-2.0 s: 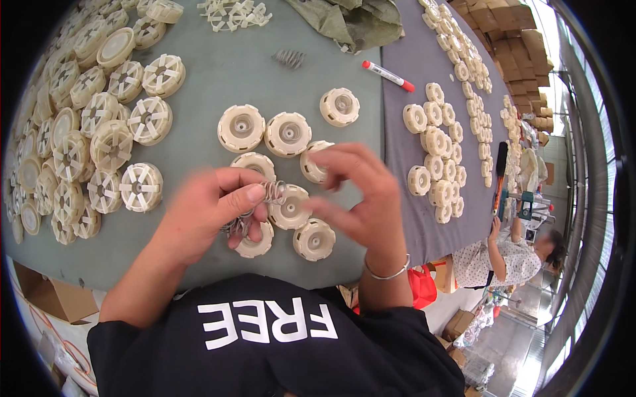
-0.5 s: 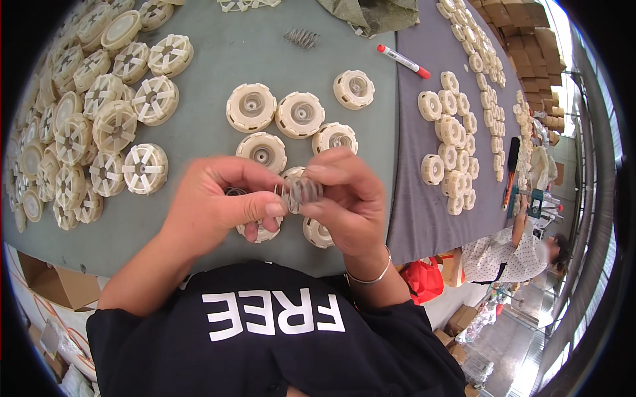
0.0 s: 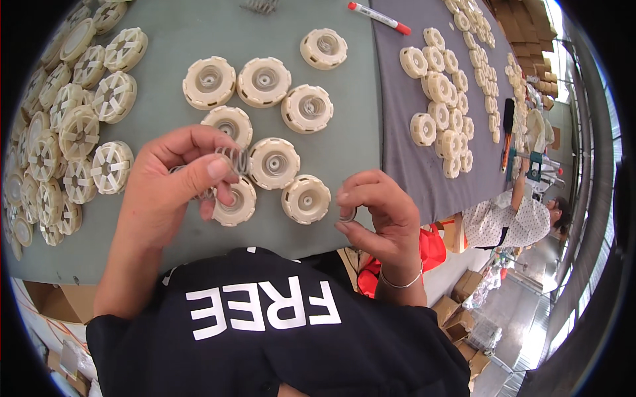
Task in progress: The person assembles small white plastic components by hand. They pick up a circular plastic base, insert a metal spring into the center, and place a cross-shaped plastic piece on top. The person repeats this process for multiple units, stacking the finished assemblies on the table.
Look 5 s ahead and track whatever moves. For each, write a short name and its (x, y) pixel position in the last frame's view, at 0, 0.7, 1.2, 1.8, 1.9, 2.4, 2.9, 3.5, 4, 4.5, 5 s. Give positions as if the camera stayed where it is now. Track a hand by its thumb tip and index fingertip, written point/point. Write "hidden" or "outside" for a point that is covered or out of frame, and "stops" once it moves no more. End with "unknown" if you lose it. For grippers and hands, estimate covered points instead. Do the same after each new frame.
bunch of metal springs: (219, 171) (205, 171) (207, 172) (241, 165) (252, 172) (228, 156) (249, 158) (211, 129) (258, 164) (249, 188) (236, 155)
round white plastic base: hidden hidden (413, 143) (366, 142) stops
round white plastic base: hidden (417, 129) (370, 110) (333, 87) stops
round white plastic base: hidden hidden (402, 88) (371, 75) stops
metal coil spring: hidden hidden hidden hidden hidden (370, 86) (337, 88) stops
metal coil spring: hidden hidden hidden hidden hidden hidden (275, 156) (377, 79) stops
left hand: (217, 158)/(230, 147) (201, 155)/(211, 143) (205, 159)/(214, 144) (245, 171)/(253, 142) (260, 179)/(270, 147) (233, 152)/(250, 111) (260, 176)/(272, 111) (205, 123)/(229, 91) (258, 180)/(251, 127) (220, 144)/(236, 127) (239, 159)/(248, 133)
right hand: (339, 224)/(340, 196) (438, 136)/(460, 126) (323, 196)/(355, 146) (356, 96)/(377, 62) (350, 127)/(362, 80) (364, 100)/(371, 83) (282, 164)/(285, 139) (384, 86)/(390, 77) (288, 169)/(283, 146) (270, 193)/(271, 168) (369, 163)/(380, 143)

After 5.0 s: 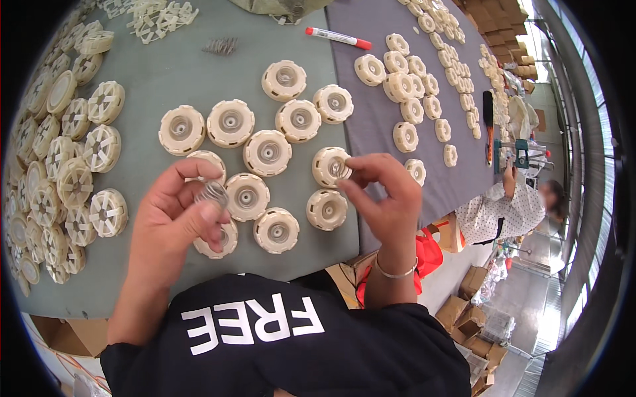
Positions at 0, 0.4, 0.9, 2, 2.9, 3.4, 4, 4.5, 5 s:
bunch of metal springs: (212, 197) (252, 223) (265, 240) (277, 253) (264, 265) (236, 257) (231, 241) (264, 187) (222, 177)
round white plastic base: (333, 103) (333, 103) (333, 103) (333, 103) (333, 103) (333, 103) (334, 120) (328, 131) (328, 131)
round white plastic base: (370, 69) (370, 69) (370, 69) (370, 69) (370, 69) (370, 69) (370, 69) (370, 69) (315, 79)
metal coil spring: (340, 169) (285, 170) stops
metal coil spring: hidden hidden hidden (300, 251) (335, 213) (305, 214) stops
left hand: (214, 200)/(220, 176) (253, 238)/(255, 202) (255, 252)/(257, 238) (287, 269)/(285, 253) (253, 267)/(263, 266) (220, 259)/(236, 260) (215, 241)/(234, 243) (251, 194)/(265, 189) (197, 155)/(240, 145)
right hand: (339, 186)/(346, 166) (268, 235)/(265, 205) (275, 260)/(269, 229) (309, 268)/(313, 256) (322, 225)/(333, 203) (308, 137)/(344, 98) (325, 134)/(340, 102) (287, 195)/(270, 161) (323, 84)/(327, 64)

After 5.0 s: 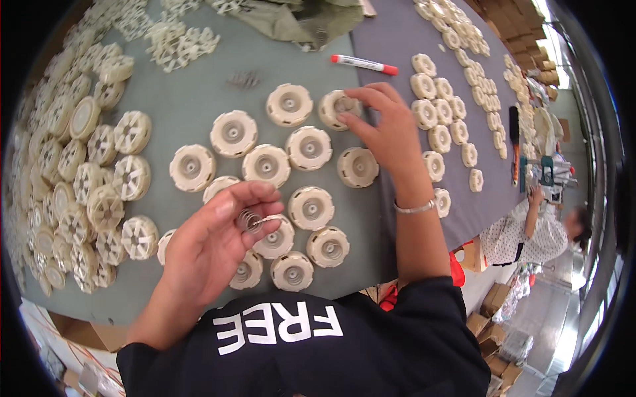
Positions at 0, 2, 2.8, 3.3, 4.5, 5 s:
bunch of metal springs: (250, 220) (299, 284) (294, 291) (304, 295) (285, 287) (286, 282)
metal coil spring: hidden hidden hidden hidden (371, 190) (372, 173)
left hand: (225, 202)/(267, 187) (292, 255)/(296, 253) (297, 253)/(311, 262) (310, 308)/(310, 290) (285, 260)/(298, 280) (285, 258)/(300, 271)
right hand: (348, 116)/(352, 94) (313, 294)/(325, 275) (309, 306)/(322, 297) (330, 314)/(341, 292) (411, 200)/(419, 193) (370, 184)/(379, 170)

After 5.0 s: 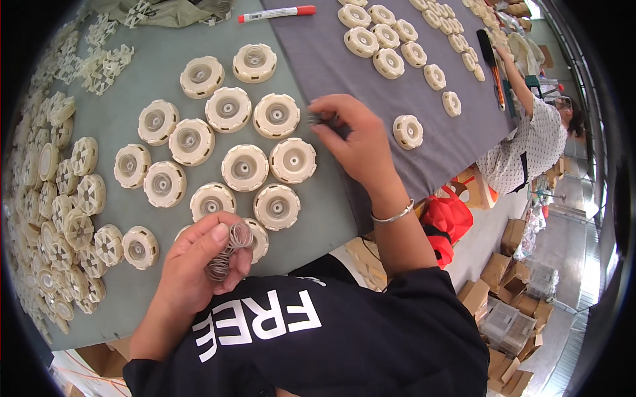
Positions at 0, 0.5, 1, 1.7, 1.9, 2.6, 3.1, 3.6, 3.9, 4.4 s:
bunch of metal springs: (229, 251) (230, 249) (228, 250) (228, 252) (240, 249) (249, 273) (240, 262) (223, 256) (211, 251) (195, 176)
round white plastic base: (407, 132) (407, 132) (407, 132) (404, 140) (403, 142) (309, 207) stops
round white plastic base: hidden hidden hidden hidden hidden hidden hidden (386, 58) (382, 63) (333, 124)
round white plastic base: hidden hidden hidden hidden hidden hidden hidden (358, 38) (359, 38) (299, 94)
round white plastic base: hidden hidden hidden hidden hidden hidden hidden (382, 31) (386, 33) (341, 84)
round white plastic base: hidden hidden hidden hidden hidden hidden hidden (352, 15) (352, 15) (340, 23)
round white plastic base: hidden hidden hidden hidden hidden hidden hidden outside outside (337, 1)
round white plastic base: hidden hidden hidden hidden hidden hidden hidden (380, 13) (380, 13) (366, 19)
metal coil spring: (318, 117) (309, 157) (343, 149) hidden hidden hidden hidden hidden hidden hidden
metal coil spring: hidden hidden hidden hidden (252, 235) (325, 213) (329, 207) (310, 208) stops
left hand: (219, 224)/(245, 236) (222, 221)/(246, 236) (220, 222)/(245, 235) (221, 226)/(246, 235) (237, 233)/(258, 228) (265, 242)/(283, 249) (254, 243)/(268, 243) (233, 236)/(249, 237) (215, 228)/(232, 227) (182, 154)/(211, 134)
right hand: (316, 128)/(321, 110) (324, 161)/(323, 146) (343, 162)/(339, 146) (361, 150)/(369, 128) (389, 147)/(405, 121) (325, 236)/(334, 210) (327, 224)/(332, 201) (322, 223)/(328, 165) (349, 73)/(364, 43) (334, 19)/(344, 3)

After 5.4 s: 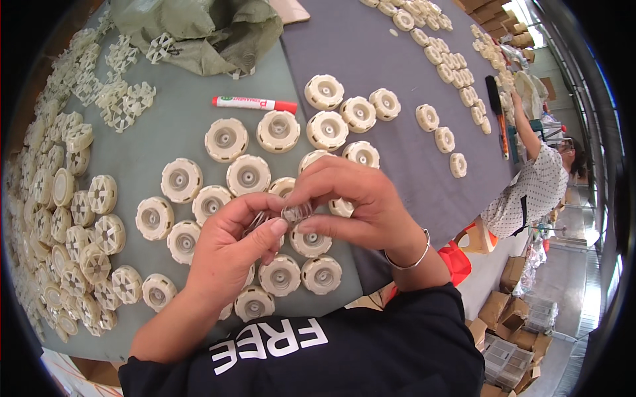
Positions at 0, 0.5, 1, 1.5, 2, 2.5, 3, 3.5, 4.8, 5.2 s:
bunch of metal springs: (264, 222) (271, 208) hidden hidden hidden hidden hidden hidden hidden hidden
metal coil spring: (296, 210) (329, 127) stops
metal coil spring: hidden hidden hidden (246, 206) (312, 148) (358, 112) stops
metal coil spring: hidden hidden hidden hidden hidden hidden (252, 62) (370, 139) (326, 168) (326, 168)
left hand: (276, 225)/(283, 205) (261, 197)/(278, 184) (252, 195)/(269, 189) (229, 199)/(266, 173) (270, 213)/(284, 180) (224, 65)/(234, 48) (252, 80)/(255, 62) (247, 43)/(251, 37) (237, 42)/(236, 31) (299, 94)/(315, 99)
right hand: (307, 218)/(299, 194) (327, 138)/(332, 121) (334, 114)/(334, 102) (329, 95)/(335, 87) (276, 233)/(264, 210) (358, 111)/(368, 93) (388, 112)/(387, 100) (365, 147)/(367, 125) (372, 142)/(376, 139) (361, 159)/(354, 143)

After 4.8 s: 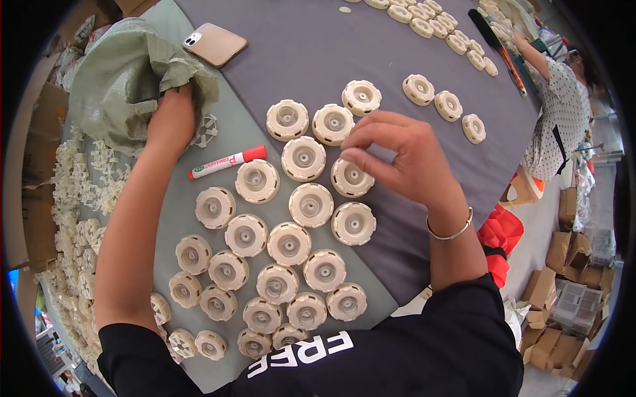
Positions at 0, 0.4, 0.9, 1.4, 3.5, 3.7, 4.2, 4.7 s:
bunch of metal springs: hidden (244, 208) (290, 253) (261, 261) (295, 250) (301, 245) (292, 237) (277, 236)
metal coil spring: hidden hidden (298, 234) (393, 131) hidden hidden hidden hidden
metal coil spring: hidden hidden hidden hidden (321, 228) (350, 143) (376, 87) (356, 102)
left hand: (193, 100)/(188, 89) (230, 165)/(261, 148) (264, 216)/(286, 207) (233, 218)/(260, 245) (279, 238)/(294, 230) (281, 237)/(293, 222) (280, 238)/(289, 215) (291, 242)/(278, 213)
right hand: (352, 155)/(355, 150) (326, 201)/(314, 183) (315, 236)/(303, 213) (384, 143)/(382, 126) (328, 221)/(314, 197) (352, 151)/(335, 114) (378, 94)/(376, 84) (318, 213)/(305, 196)

